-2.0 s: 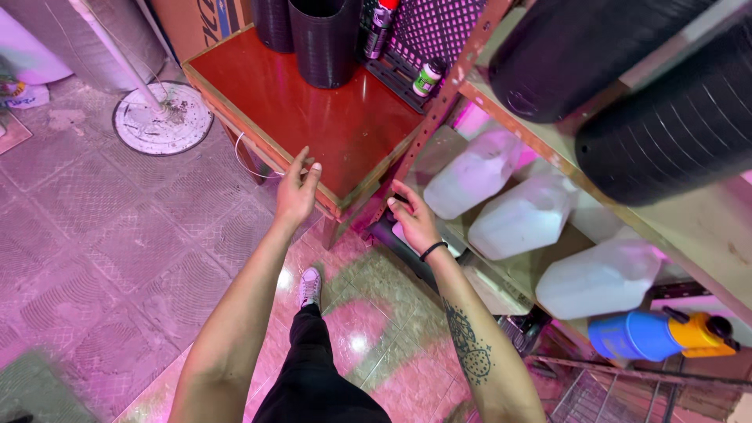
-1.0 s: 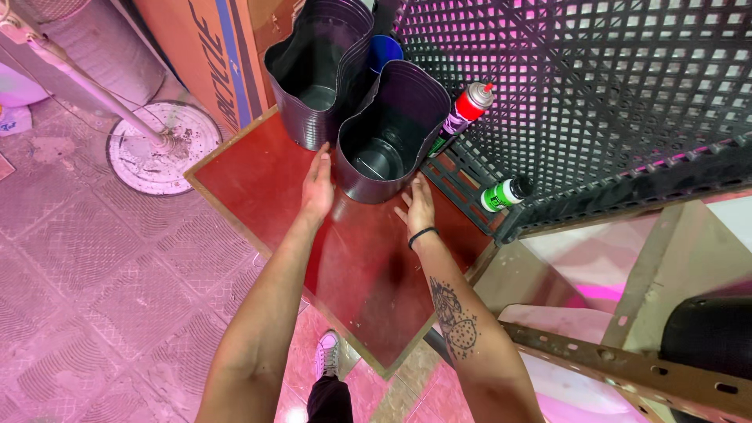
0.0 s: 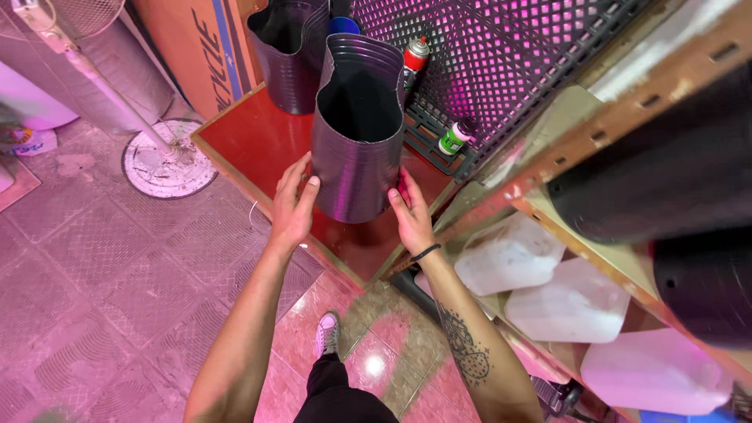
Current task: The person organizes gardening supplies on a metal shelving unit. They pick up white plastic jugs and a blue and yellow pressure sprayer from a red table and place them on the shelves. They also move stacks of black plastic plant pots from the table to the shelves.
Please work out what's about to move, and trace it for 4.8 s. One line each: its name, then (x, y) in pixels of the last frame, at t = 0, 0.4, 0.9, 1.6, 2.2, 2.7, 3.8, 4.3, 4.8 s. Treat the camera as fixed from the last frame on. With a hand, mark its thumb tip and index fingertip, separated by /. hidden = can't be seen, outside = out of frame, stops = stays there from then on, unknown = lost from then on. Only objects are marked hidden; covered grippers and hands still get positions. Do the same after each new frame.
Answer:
black plastic plant pot: (357, 132) (426, 258) outside outside outside outside stops
left hand: (314, 181)/(310, 155) (368, 348)/(340, 291) outside outside outside outside (323, 277)/(317, 250) (272, 141)/(267, 130) (264, 82)/(260, 74)
right hand: (389, 187)/(401, 164) (456, 349)/(487, 292) outside outside outside outside (419, 298)/(420, 271) (353, 152)/(355, 143) (340, 93)/(344, 94)

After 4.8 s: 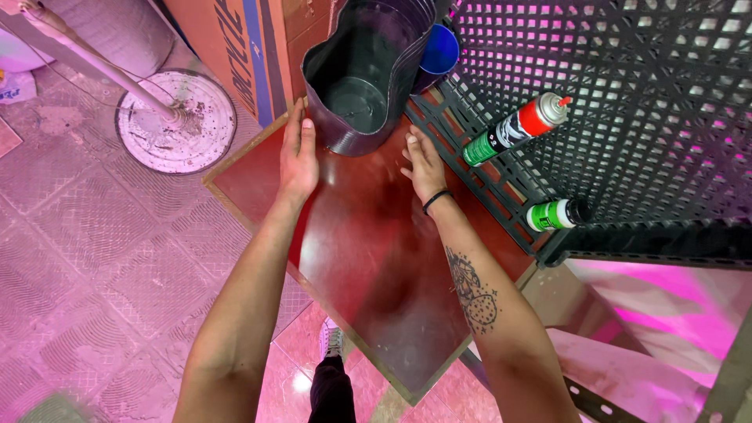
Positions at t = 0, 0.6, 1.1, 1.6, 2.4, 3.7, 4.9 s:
black plastic plant pot: (364, 78) (363, 86) (391, 188) outside outside outside outside
left hand: (306, 119)/(300, 97) (309, 139)/(307, 111) (334, 322)/(321, 268) outside outside outside outside
right hand: (411, 136)/(412, 127) (408, 137)/(412, 121) (442, 318)/(471, 259) outside outside outside outside

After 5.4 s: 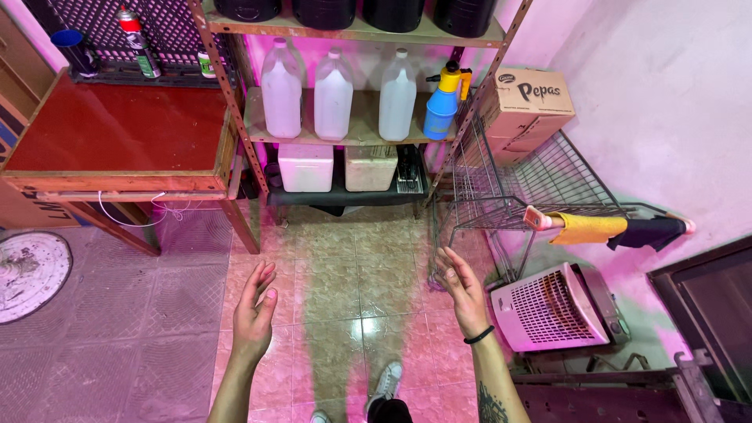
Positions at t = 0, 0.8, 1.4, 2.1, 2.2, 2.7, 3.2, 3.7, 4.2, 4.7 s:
black plastic plant pot: (247, 9) (247, 9) (247, 9) (247, 9) (247, 9) (247, 9) (247, 9) (247, 9) (247, 9) outside
left hand: (273, 291)/(262, 263) (306, 339)/(290, 304) (224, 370)/(258, 318) (309, 348)/(287, 311) (301, 346)/(282, 309) (244, 295)/(230, 260) (219, 241)/(204, 212) (248, 119)/(232, 96) (241, 14)/outside outside
right hand: (449, 271)/(446, 249) (495, 311)/(490, 282) (581, 321)/(541, 288) (487, 326)/(485, 292) (482, 322)/(479, 288) (422, 264)/(421, 235) (368, 210)/(366, 185) (345, 113)/(339, 93) (299, 16)/outside outside

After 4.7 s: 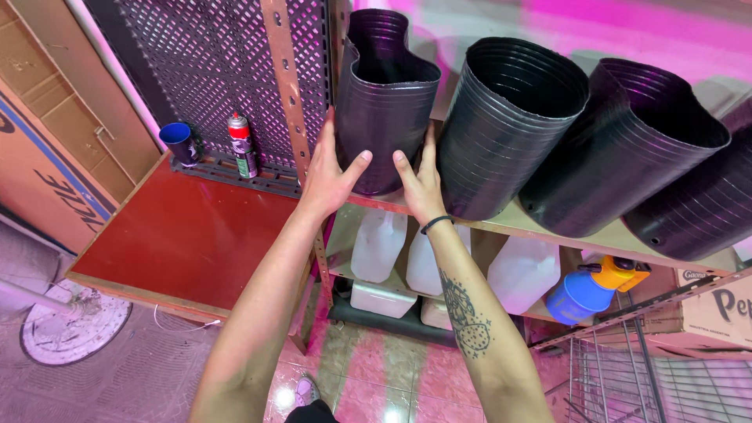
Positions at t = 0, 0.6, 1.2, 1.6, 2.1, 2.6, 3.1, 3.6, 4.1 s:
black plastic plant pot: (382, 103) (392, 119) (301, 203) (266, 246) (218, 231) (173, 184) (155, 167) stops
left hand: (371, 152)/(332, 113) (374, 197)/(336, 139) (297, 320)/(257, 273) (249, 309)/(227, 275) (190, 268)/(180, 247) (144, 217)/(139, 204) (125, 196)/(122, 182) (114, 226)/(105, 216) (146, 333)/(135, 308)
right hand: (397, 148)/(431, 117) (414, 192)/(445, 147) (366, 273)/(366, 233) (294, 267)/(299, 246) (240, 232)/(240, 224) (194, 187)/(196, 184) (172, 172)/(180, 170) (191, 190)/(198, 184) (268, 280)/(261, 256)

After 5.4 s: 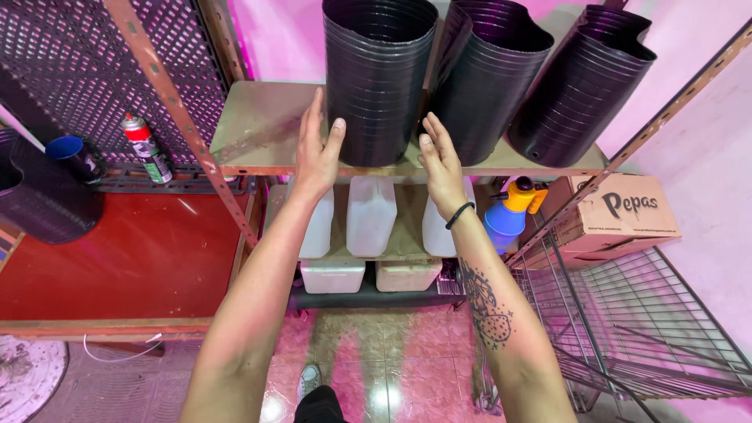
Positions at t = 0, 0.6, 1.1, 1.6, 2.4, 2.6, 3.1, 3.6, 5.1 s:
round black plastic plant pot: (377, 80) (377, 86) (291, 163) (188, 256) (133, 217) (117, 199) (101, 187) (107, 192) (107, 192)
left hand: (338, 123)/(318, 90) (335, 111)/(317, 80) (236, 238)/(212, 200) (149, 324)/(122, 299) (108, 262)/(93, 244) (91, 241)/(77, 226) (74, 228)/(65, 213) (56, 247)/(46, 236) (404, 257)/(402, 226)
right hand: (423, 137)/(429, 113) (410, 116)/(420, 97) (344, 209)/(350, 170) (234, 279)/(238, 244) (165, 219)/(171, 210) (142, 201)/(156, 196) (120, 195)/(142, 189) (131, 210)/(139, 200) (575, 286)/(562, 253)

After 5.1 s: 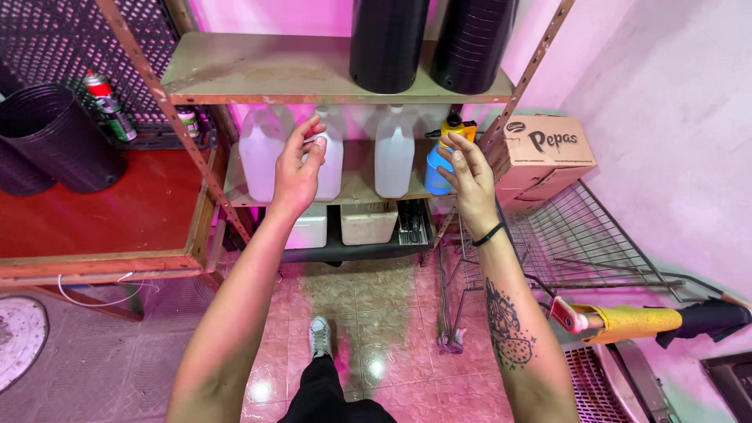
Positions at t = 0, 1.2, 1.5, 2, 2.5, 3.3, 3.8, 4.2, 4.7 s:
black plastic plant pot: (388, 42) (395, 24) (392, 25) (327, 88) (215, 156) (23, 212) outside outside outside
left hand: (320, 142)/(318, 117) (362, 30)/(353, 15) (353, 36)/(345, 14) (280, 110)/(266, 85) (183, 199)/(164, 173) (17, 259)/(0, 236) outside outside outside
right hand: (454, 153)/(449, 133) (430, 36)/(427, 30) (428, 36)/(426, 29) (373, 111)/(367, 98) (266, 172)/(267, 159) (83, 210)/(80, 198) (7, 197)/(20, 196) outside (29, 207)/(40, 207)

